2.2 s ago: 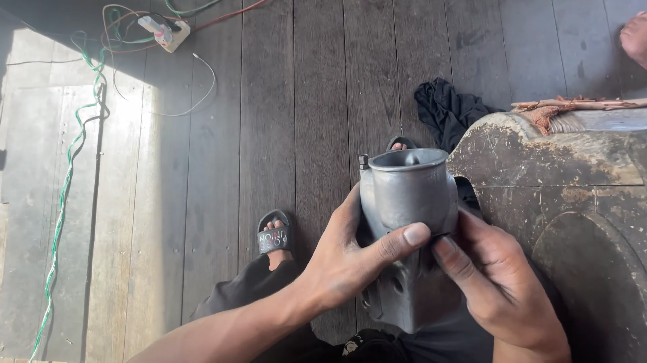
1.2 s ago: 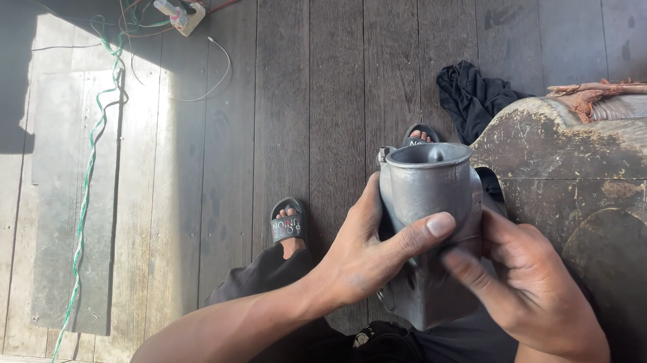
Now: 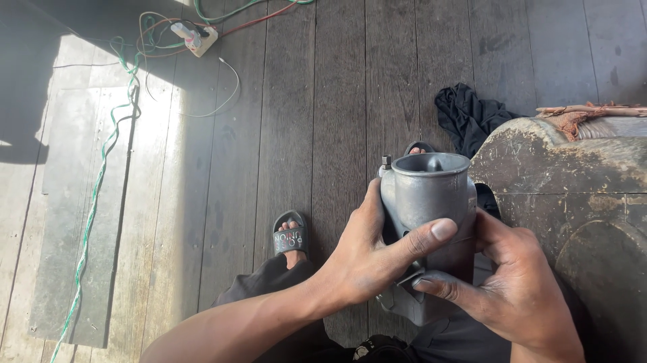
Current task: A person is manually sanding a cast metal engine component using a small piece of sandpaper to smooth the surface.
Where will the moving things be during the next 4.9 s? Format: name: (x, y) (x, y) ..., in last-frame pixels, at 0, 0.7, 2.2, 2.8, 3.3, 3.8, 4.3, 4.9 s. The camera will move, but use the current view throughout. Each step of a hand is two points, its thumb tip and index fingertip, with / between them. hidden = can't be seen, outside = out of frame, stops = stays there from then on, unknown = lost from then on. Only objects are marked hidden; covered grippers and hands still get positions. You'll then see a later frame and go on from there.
cast metal engine housing: (430, 234) (429, 234) (440, 255) (452, 266) (457, 272) (443, 274) (456, 267) (469, 269)
small dark folded sandpaper: (412, 279) (420, 274) (494, 226) (501, 237) (505, 236) (495, 234) (504, 227) (518, 215)
left hand: (440, 233)/(420, 174) (439, 239)/(421, 182) (455, 276)/(424, 186) (468, 292)/(425, 197) (462, 286)/(444, 208) (447, 274)/(441, 206) (468, 267)/(453, 202) (493, 271)/(462, 205)
right hand: (422, 292)/(433, 228) (431, 279)/(433, 224) (492, 238)/(480, 273) (511, 237)/(481, 248) (511, 245)/(491, 276) (494, 257)/(473, 247) (506, 239)/(488, 262) (523, 227)/(514, 276)

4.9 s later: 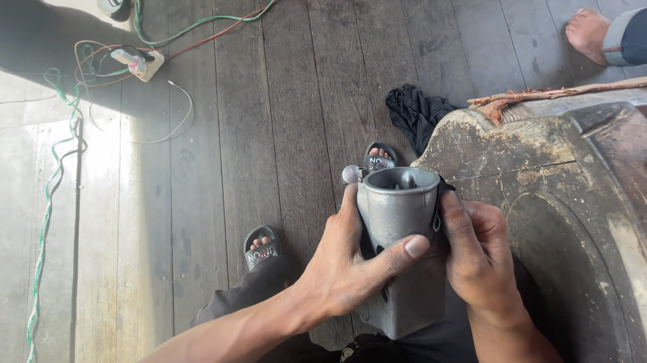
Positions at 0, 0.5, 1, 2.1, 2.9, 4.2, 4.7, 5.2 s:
cast metal engine housing: (401, 250) (412, 239) (416, 255) (415, 257) (416, 251) (408, 252) (401, 251) (400, 255)
small dark folded sandpaper: (443, 197) (450, 190) (451, 199) (459, 199) (458, 203) (487, 185) (488, 185) (486, 177)
left hand: (415, 248)/(393, 194) (439, 253)/(390, 192) (429, 237)/(413, 192) (431, 245)/(407, 199) (428, 245)/(410, 190) (405, 221)/(415, 186) (392, 209)/(408, 201) (387, 207)/(410, 205)
right hand: (447, 207)/(447, 251) (456, 194)/(436, 236) (455, 212)/(442, 241) (456, 212)/(446, 255) (460, 213)/(443, 249) (477, 195)/(497, 179) (484, 193)/(496, 177) (497, 195)/(492, 160)

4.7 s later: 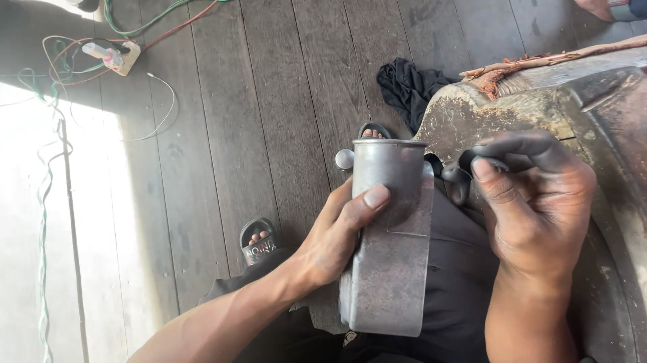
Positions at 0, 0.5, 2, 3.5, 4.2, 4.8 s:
cast metal engine housing: (390, 237) (390, 241) (373, 242) (393, 241) (353, 233) (360, 240)
small dark folded sandpaper: (479, 161) (476, 152) (427, 173) (419, 167) (425, 190) (443, 166)
left hand: (376, 194)/(397, 184) (371, 193)/(399, 188) (340, 180)/(396, 183) (360, 189)/(396, 195) (306, 167)/(392, 179) (326, 195)/(355, 177)
right hand: (476, 170)/(487, 152) (488, 172)/(482, 133) (421, 191)/(439, 168) (425, 185)/(412, 168) (407, 198)/(420, 180) (438, 186)/(457, 156)

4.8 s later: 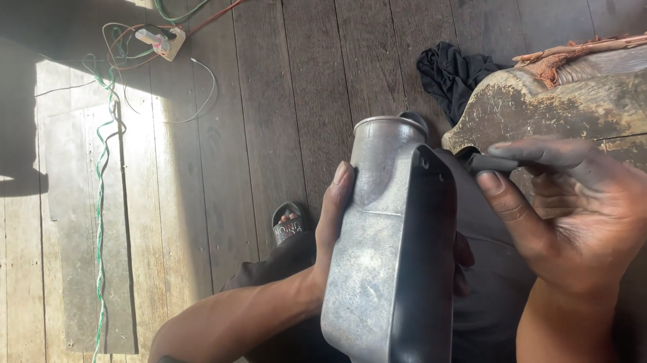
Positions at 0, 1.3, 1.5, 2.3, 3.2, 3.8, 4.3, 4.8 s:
cast metal engine housing: (390, 240) (396, 245) (398, 246) (399, 247) (402, 251) (394, 247) (405, 249) (415, 249)
small dark folded sandpaper: (492, 163) (437, 192) hidden hidden hidden (464, 182) (460, 186) (457, 189)
left hand: (355, 191)/(388, 171) (363, 169)/(401, 169) (371, 174)/(406, 174) (373, 171)/(401, 163) (379, 172)/(420, 183) (354, 167)/(396, 162) (377, 174)/(410, 168) (386, 174)/(411, 173)
right hand: (485, 187)/(511, 153) (442, 221)/(449, 202) (445, 242)/(441, 215) (440, 223)/(436, 198) (442, 228)/(440, 207) (463, 199)/(471, 175) (436, 233)/(437, 209) (454, 228)/(445, 217)

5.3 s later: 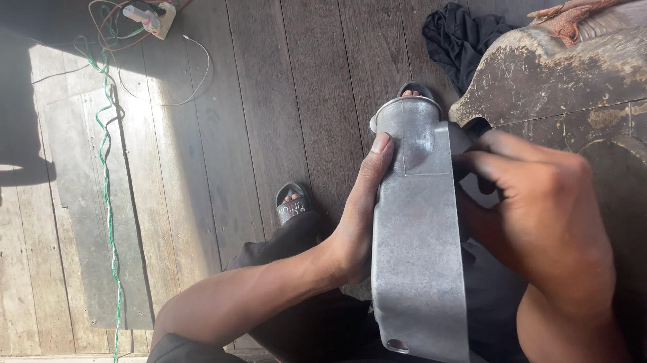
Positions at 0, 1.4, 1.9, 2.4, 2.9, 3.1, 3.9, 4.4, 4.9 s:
cast metal engine housing: (418, 227) (396, 232) (365, 244) (359, 247) (357, 242) (364, 244) (343, 219) (352, 259) (352, 233)
small dark folded sandpaper: (460, 166) hidden hidden hidden hidden hidden (394, 154) (492, 130) (381, 182)
left hand: (380, 146)/(415, 143) (355, 229)/(393, 205) (334, 234)/(379, 202) (305, 213)/(342, 194) (318, 240)/(367, 212) (314, 242)/(365, 214) (288, 169)/(357, 165) (297, 226)/(311, 222) (300, 172)/(359, 176)
right hand: (468, 180)/(465, 169) (416, 199)/(421, 174) (375, 213)/(384, 186) (369, 199)/(372, 178) (361, 200)/(370, 174) (366, 193)/(379, 179) (396, 170)/(411, 157) (505, 142)/(506, 130) (385, 206)/(397, 182)

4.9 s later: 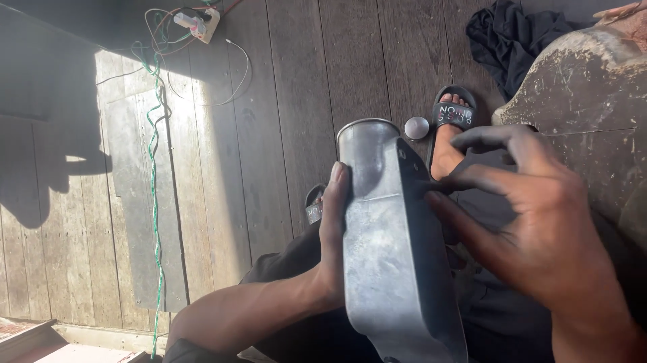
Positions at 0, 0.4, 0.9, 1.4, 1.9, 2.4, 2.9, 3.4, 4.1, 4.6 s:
cast metal engine housing: (392, 240) (407, 234) (396, 237) (395, 235) (445, 258) (434, 253) (429, 250) (432, 238) (423, 208) (415, 167)
small dark folded sandpaper: (430, 189) (451, 180) (526, 138) (506, 199) (520, 160) (476, 194) (471, 249) (461, 277) (548, 161) outside
left hand: (341, 173)/(402, 179) (367, 184)/(409, 180) (342, 175)/(408, 175) (345, 160)/(422, 168) (422, 215)/(447, 178) (415, 193)/(443, 195) (412, 192)/(434, 189) (426, 198)/(429, 190) (391, 183)/(409, 142) (346, 179)/(403, 127)
right hand: (433, 215)/(447, 189) (430, 201)/(441, 170) (502, 154)/(531, 158) (508, 221)/(540, 192) (520, 179)/(536, 168) (490, 217)/(480, 210) (495, 237)/(470, 242) (497, 309)/(450, 300) (576, 159)/(584, 150) outside

